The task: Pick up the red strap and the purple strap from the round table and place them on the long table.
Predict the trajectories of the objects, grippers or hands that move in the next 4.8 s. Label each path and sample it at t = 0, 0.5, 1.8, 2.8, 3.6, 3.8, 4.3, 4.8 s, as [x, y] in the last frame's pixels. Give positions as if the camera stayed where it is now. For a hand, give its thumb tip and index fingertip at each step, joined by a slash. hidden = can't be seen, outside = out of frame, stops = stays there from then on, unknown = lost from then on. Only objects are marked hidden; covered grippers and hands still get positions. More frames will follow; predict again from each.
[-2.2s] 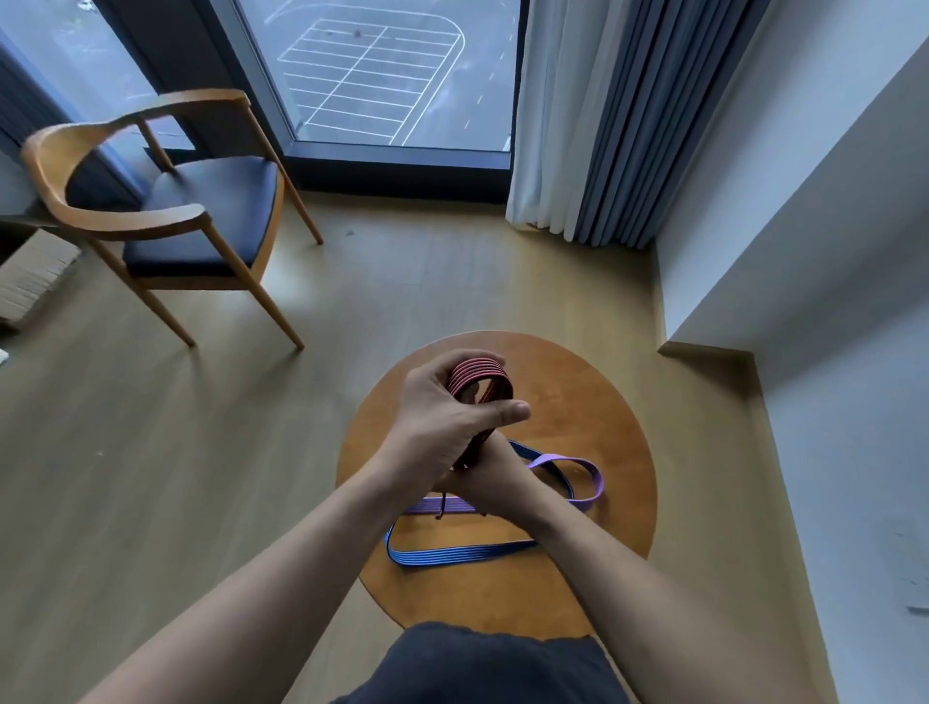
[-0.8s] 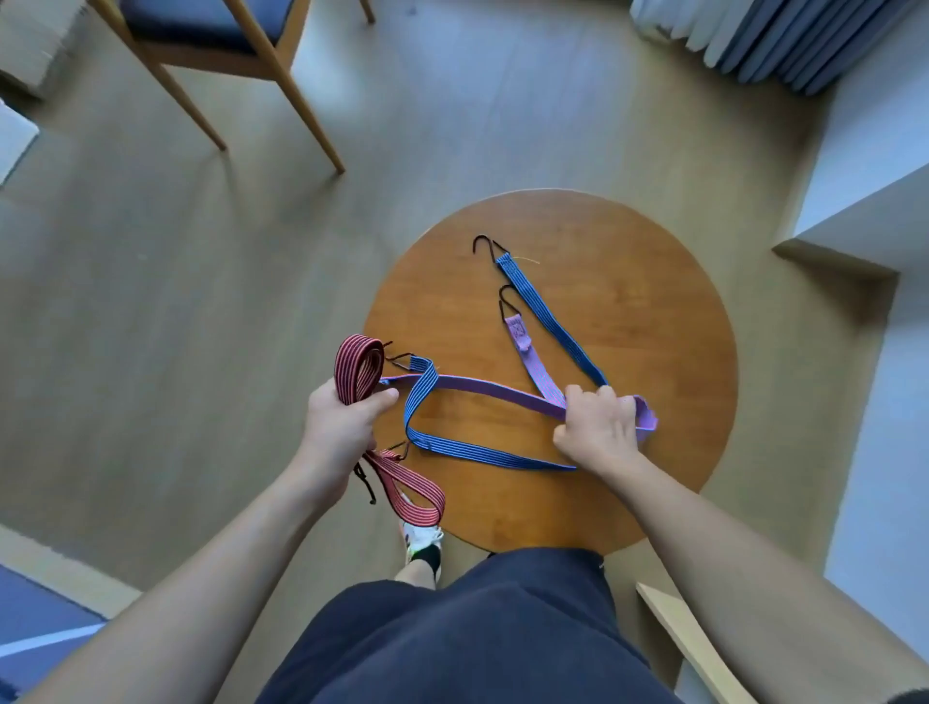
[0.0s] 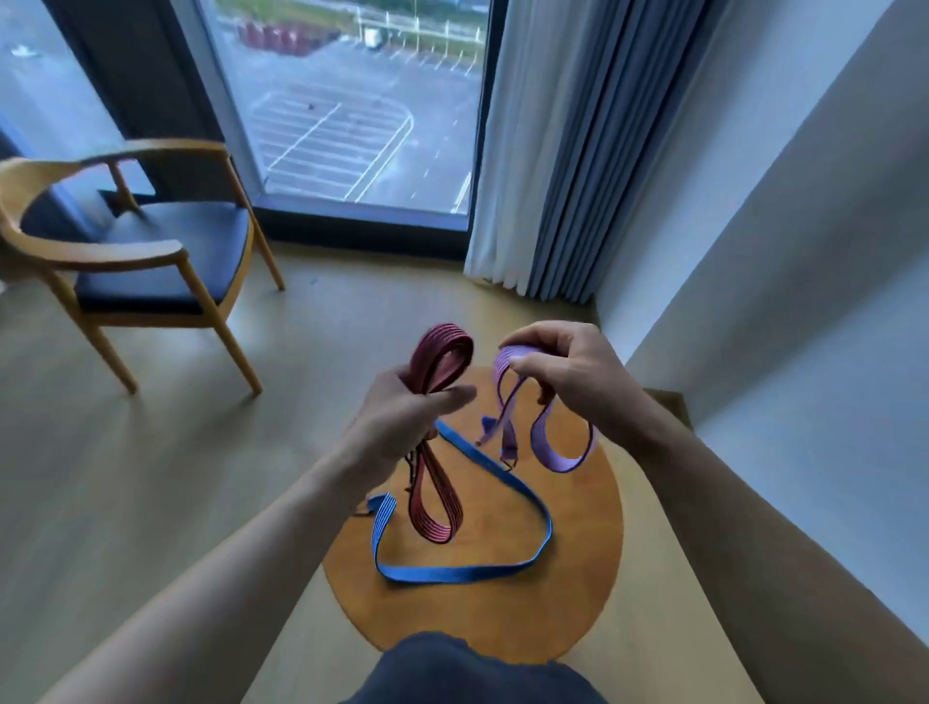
red striped strap: [433, 428] [492, 427] outside outside hidden hidden hidden hidden
purple strap: [534, 404] [625, 440] hidden hidden hidden hidden hidden hidden
left hand: [476, 392]/[472, 373] [551, 430]/[552, 416] unknown
right hand: [515, 362]/[502, 353] [589, 396]/[594, 337] unknown

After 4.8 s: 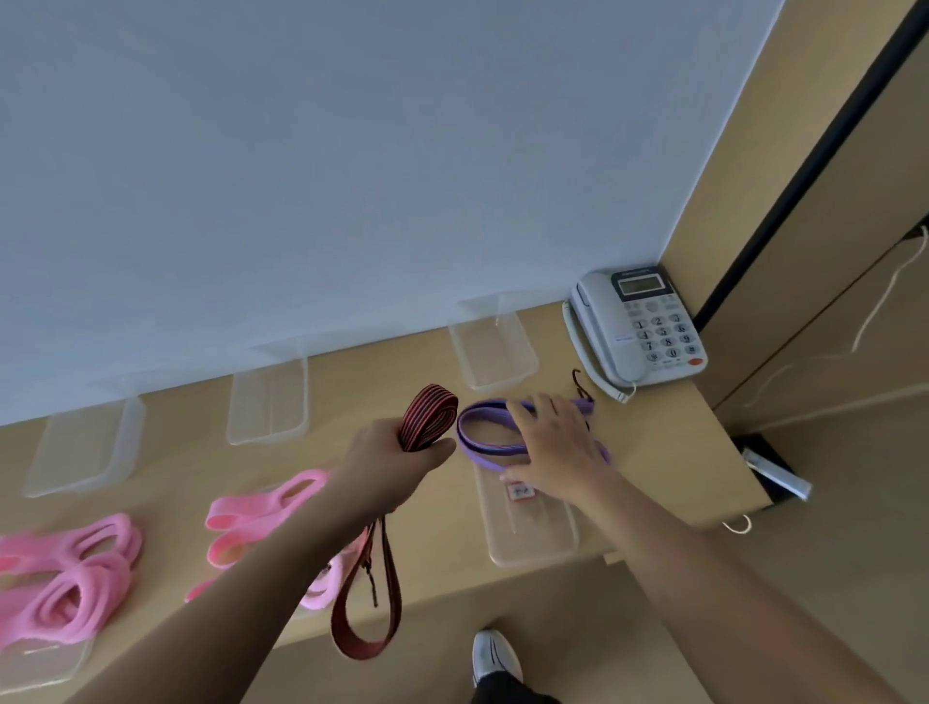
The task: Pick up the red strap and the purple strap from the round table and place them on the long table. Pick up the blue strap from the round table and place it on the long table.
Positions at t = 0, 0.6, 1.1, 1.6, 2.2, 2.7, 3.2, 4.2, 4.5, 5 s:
red striped strap: [388, 515] [554, 444] [542, 445] stops
left hand: [446, 441]/[417, 460] [596, 463]/[583, 423] [392, 525]/[367, 482] outside unknown
right hand: [500, 471]/[514, 407] [649, 444]/[663, 416] [493, 488]/[501, 437] outside/[62, 674] outside outside outside unknown

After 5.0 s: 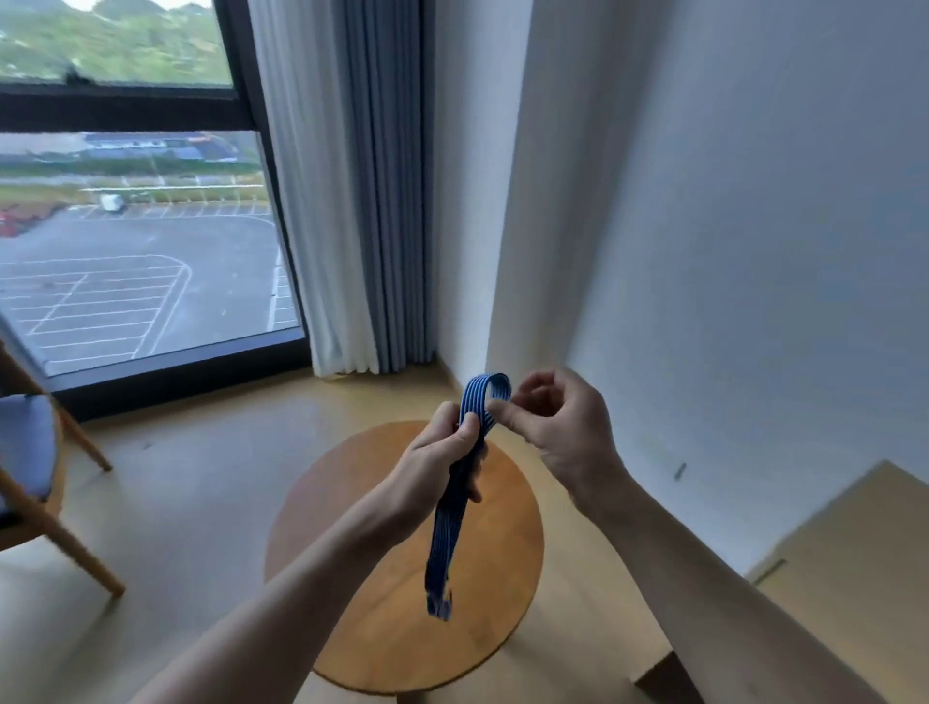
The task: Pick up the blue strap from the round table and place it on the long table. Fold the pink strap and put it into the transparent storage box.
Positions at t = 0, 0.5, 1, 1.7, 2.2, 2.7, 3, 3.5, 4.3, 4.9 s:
blue striped strap: [462, 472] [686, 525] outside outside outside hidden hidden outside outside outside
left hand: [477, 416]/[480, 439] [756, 471]/[758, 504] outside outside unknown
right hand: [487, 408]/[514, 389] [804, 467]/[785, 436] outside outside outside unknown

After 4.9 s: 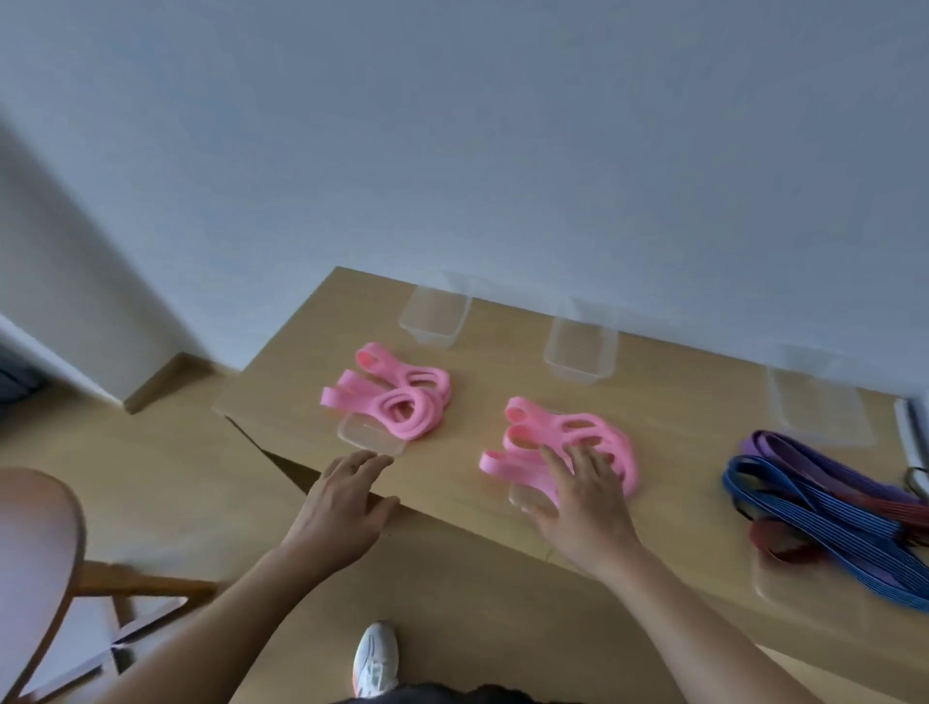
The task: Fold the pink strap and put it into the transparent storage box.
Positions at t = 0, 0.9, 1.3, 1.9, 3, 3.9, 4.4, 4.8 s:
pink ring-ended strap: [389, 398] [376, 359] [381, 269] [368, 207] [339, 241] [331, 256] [353, 248] [344, 269]
left hand: [393, 499]/[388, 457] [343, 377]/[351, 342] [376, 242]/[379, 245] [352, 143]/[376, 159] [318, 203]/[344, 193] [310, 205]/[347, 193] [335, 218]/[353, 207] [345, 210]/[359, 225]
right hand: [519, 496]/[540, 444] [384, 338]/[374, 330] [416, 172]/[399, 174] [372, 150]/[365, 134] [343, 174]/[336, 175] [337, 182]/[328, 158] [344, 198]/[338, 192] [359, 194]/[350, 189]

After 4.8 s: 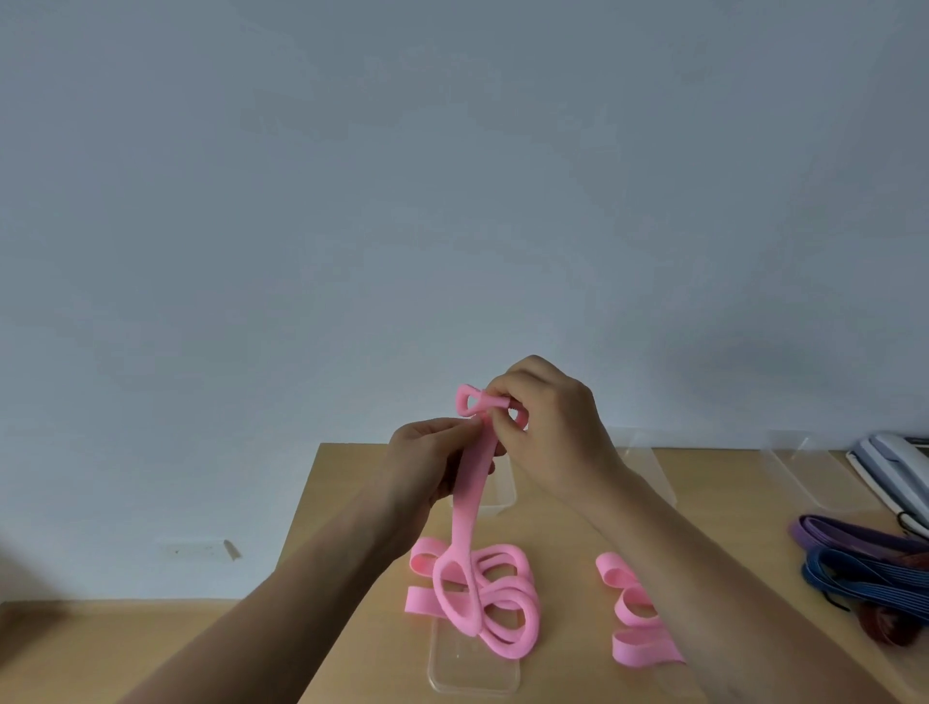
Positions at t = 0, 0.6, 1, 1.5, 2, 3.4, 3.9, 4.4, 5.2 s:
pink ring-ended strap: [472, 486] [479, 466] [478, 450] [478, 474] [489, 463] [481, 458] [477, 456] [475, 461] [472, 474]
left hand: [476, 423]/[497, 437] [480, 409]/[501, 428] [471, 422]/[491, 425] [476, 429]/[491, 441] [448, 412]/[484, 426] [477, 446]/[490, 438] [480, 420]/[494, 430] [479, 436]/[483, 422] [449, 415]/[490, 440]
right hand: [501, 406]/[493, 404] [499, 413]/[491, 409] [497, 396]/[487, 380] [502, 409]/[491, 401] [500, 414]/[491, 404] [502, 414]/[497, 398] [493, 428]/[492, 418] [491, 424]/[484, 428] [491, 444]/[489, 429]

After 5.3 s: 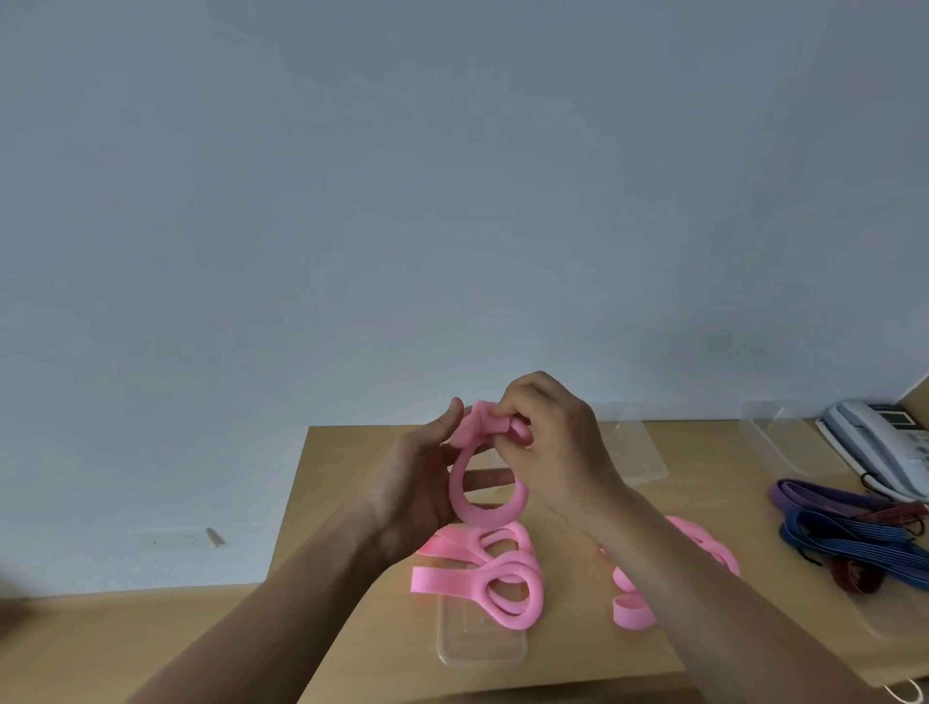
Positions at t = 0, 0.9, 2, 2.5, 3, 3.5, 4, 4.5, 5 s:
pink ring-ended strap: [486, 459] [403, 508] [467, 435] [462, 431] [473, 416] [470, 427] stops
pink ring-ended strap: [479, 586] [479, 586] [479, 586] [479, 586] [479, 586] [479, 586] [486, 546] [521, 460] [519, 415]
left hand: [467, 401]/[507, 425] [395, 440]/[431, 469] [448, 459]/[440, 459] [448, 476]/[443, 464] [440, 461]/[433, 461] [425, 544]/[427, 523] [466, 553]/[469, 516] [514, 460]/[516, 467] [533, 339]/[544, 329]
right hand: [504, 430]/[502, 424] [438, 512]/[437, 500] [479, 456]/[477, 434] [480, 446]/[473, 434] [491, 438]/[484, 416] [506, 582]/[523, 545] [514, 534]/[514, 529] [544, 377]/[547, 354] [566, 307]/[562, 289]

